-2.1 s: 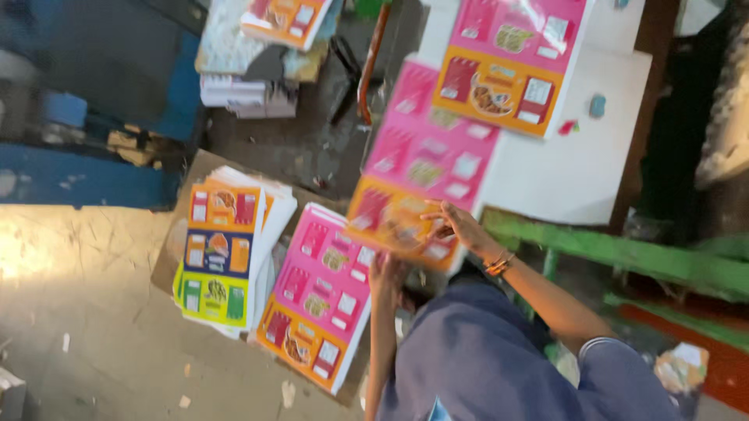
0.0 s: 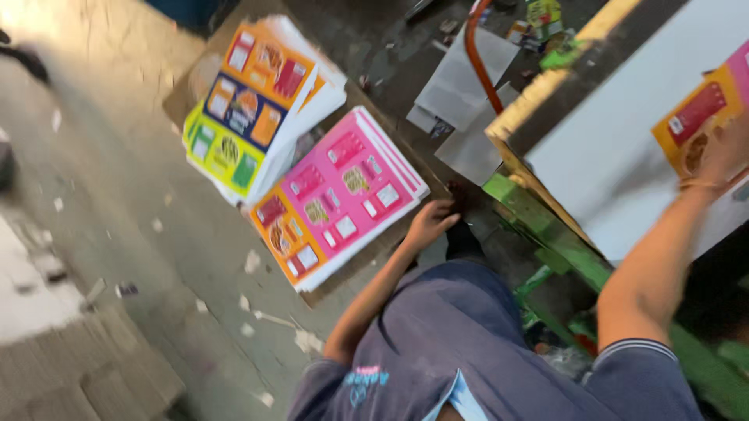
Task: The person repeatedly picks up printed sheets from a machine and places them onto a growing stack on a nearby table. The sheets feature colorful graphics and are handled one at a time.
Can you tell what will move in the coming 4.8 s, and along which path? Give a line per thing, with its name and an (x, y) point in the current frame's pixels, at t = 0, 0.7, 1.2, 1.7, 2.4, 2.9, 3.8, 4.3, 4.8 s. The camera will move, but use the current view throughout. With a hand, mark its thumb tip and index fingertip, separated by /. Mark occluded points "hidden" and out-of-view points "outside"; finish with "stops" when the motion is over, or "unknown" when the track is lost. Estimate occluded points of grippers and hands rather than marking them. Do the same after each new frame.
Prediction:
pink and orange printed sheet: (720, 111) (359, 194) (339, 204) (340, 208) (319, 212) (319, 212) hidden hidden hidden
pink and orange printed sheet: hidden hidden hidden hidden outside (410, 189) (348, 216) (347, 208) (338, 207)
left hand: (460, 216)/(453, 198) (299, 241)/(283, 238) (328, 265)/(271, 261) (347, 279)/(304, 252) (432, 210)/(422, 196) (329, 216)/(310, 204) (291, 244)/(268, 241) (376, 247)/(370, 223) (408, 235)/(394, 212)
right hand: (699, 92)/(714, 89) (446, 167)/(454, 158) (406, 189)/(423, 160) (418, 207)/(421, 170) (710, 110)/outside (519, 209)/(511, 214) (416, 209)/(433, 169) (456, 235)/(464, 212) (709, 145)/(741, 123)

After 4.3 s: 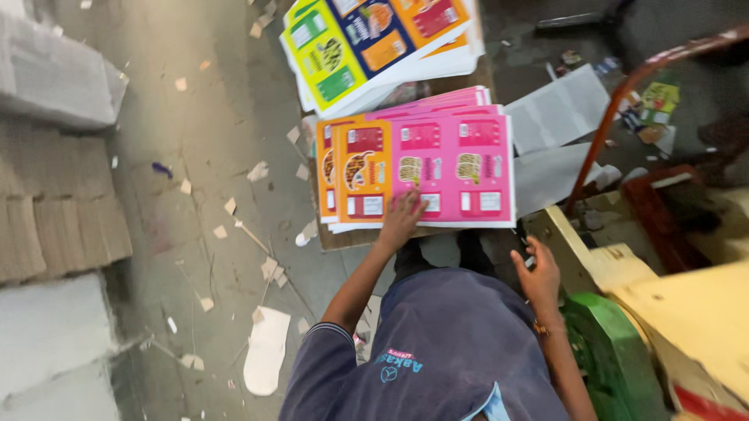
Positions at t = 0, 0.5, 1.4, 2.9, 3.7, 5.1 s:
pink and orange printed sheet: outside outside (417, 170) (417, 167) hidden hidden
pink and orange printed sheet: hidden outside hidden outside (418, 168) (419, 172)
left hand: (419, 219)/(431, 193) (462, 225)/(461, 197) (340, 182)/(328, 168) (550, 243)/(545, 219) (355, 172)/(323, 153) (459, 233)/(448, 197)
right hand: (513, 248)/(532, 232) outside (520, 183)/(521, 182) outside (512, 195)/(526, 186) outside

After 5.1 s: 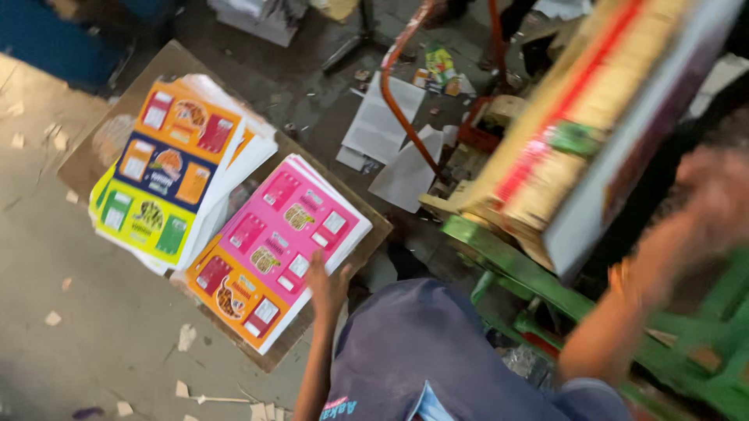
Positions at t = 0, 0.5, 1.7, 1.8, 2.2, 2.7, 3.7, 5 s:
pink and orange printed sheet: hidden (418, 162) (276, 261) (277, 264) (276, 262) (279, 256) hidden hidden
pink and orange printed sheet: hidden (566, 80) hidden hidden hidden (585, 150) (283, 255) (290, 257)
left hand: (350, 266)/(320, 247) (369, 218)/(362, 209) (224, 297)/(184, 317) (249, 296)/(186, 315) (310, 298)/(300, 274) (411, 245)/(389, 226) (219, 296)/(193, 299) (415, 253)/(411, 240)
right hand: (653, 189)/(671, 162) (471, 241)/(462, 233) (358, 222)/(369, 211) (364, 221)/(375, 200) (435, 278)/(431, 253) (522, 140)/(530, 122) (370, 236)/(374, 238) (680, 129)/(708, 107)

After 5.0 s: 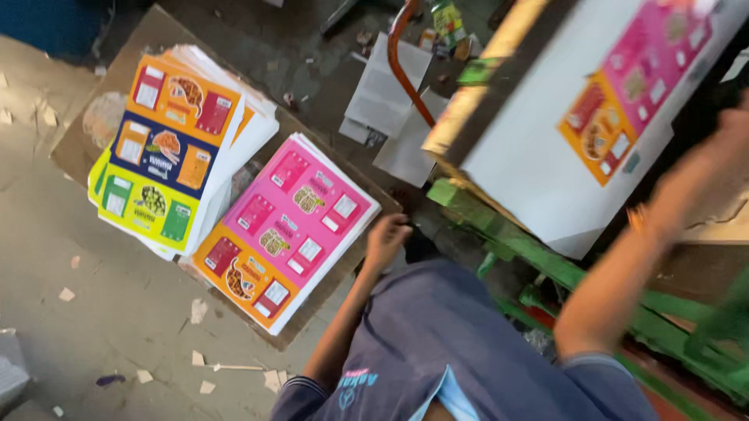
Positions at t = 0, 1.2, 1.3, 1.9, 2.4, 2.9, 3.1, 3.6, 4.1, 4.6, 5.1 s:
pink and orange printed sheet: (634, 84) (271, 247) (273, 243) (266, 243) (268, 257) (268, 257) hidden hidden hidden hidden hidden
pink and orange printed sheet: hidden hidden hidden hidden (625, 100) (390, 160) (320, 226) (274, 240) (280, 227) (274, 229) (274, 229)
pink and orange printed sheet: hidden hidden hidden hidden (684, 137) (684, 137) (684, 137) hidden hidden hidden (401, 184)
left hand: (408, 227)/(404, 213) (284, 289)/(217, 300) (304, 299)/(241, 299) (289, 309)/(240, 300) (393, 241)/(380, 222) (330, 207)/(312, 200) (268, 261)/(241, 255) (239, 280)/(208, 290) (247, 272)/(207, 292) (421, 231)/(416, 214) (354, 202)/(337, 190)
right hand: (676, 95)/(709, 70) (357, 193)/(372, 175) (355, 206)/(369, 172) (368, 209)/(370, 174) (606, 144)/(630, 98) (470, 205)/(465, 202) (413, 194)/(413, 189) (360, 196)/(364, 184) (353, 195)/(368, 171) (716, 137)/(736, 131) (483, 198)/(471, 202)

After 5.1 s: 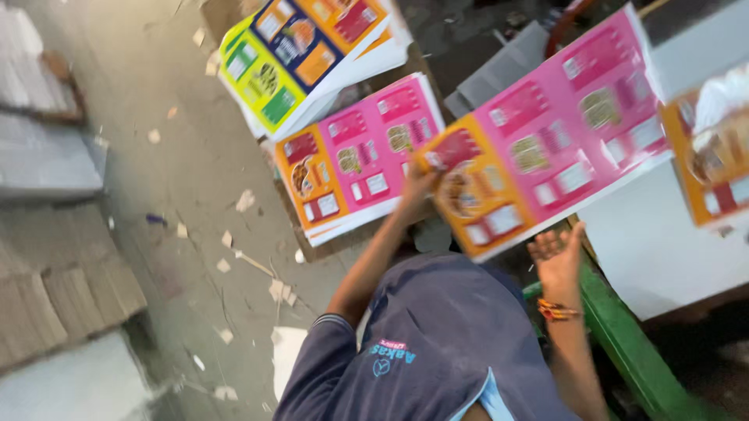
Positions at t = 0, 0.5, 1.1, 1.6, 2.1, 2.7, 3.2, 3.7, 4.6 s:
pink and orange printed sheet: (538, 146) (351, 170) (350, 171) (354, 166) (348, 161) (348, 161) hidden hidden hidden
pink and orange printed sheet: (714, 146) hidden hidden hidden hidden (446, 151) (376, 168) (378, 169) (364, 160)
left hand: (447, 164)/(437, 146) (308, 173)/(284, 154) (318, 193)/(282, 195) (299, 126)/(288, 123) (555, 206)/(547, 180) (364, 180)/(348, 162) (302, 166)/(270, 155) (351, 238)/(304, 205) (471, 215)/(459, 185)
right hand: (580, 219)/(560, 220) (487, 150)/(482, 156) (446, 165)/(461, 163) (463, 195)/(477, 177) unknown

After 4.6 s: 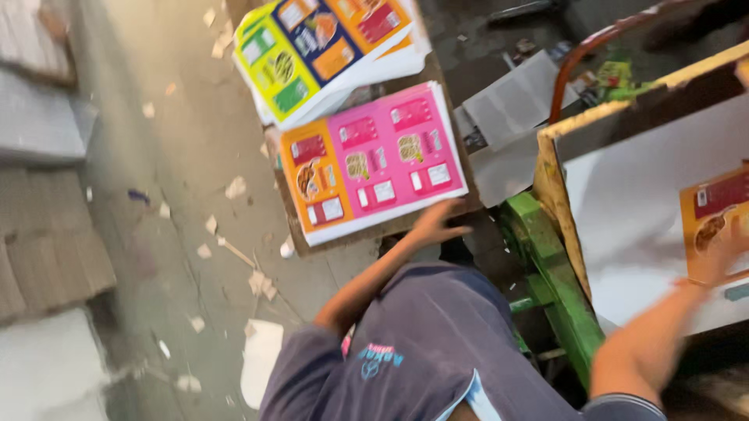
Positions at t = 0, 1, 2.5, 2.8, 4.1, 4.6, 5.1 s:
pink and orange printed sheet: hidden hidden (643, 187) (482, 167) (371, 165) (349, 167) (349, 167)
pink and orange printed sheet: hidden hidden (728, 164) (728, 164) (728, 164) (728, 164) (516, 132)
left hand: (467, 228)/(458, 198) (315, 192)/(268, 178) (517, 196)/(504, 174) (398, 170)/(372, 145) (338, 189)/(299, 176) (494, 240)/(499, 228) (427, 161)/(421, 149)

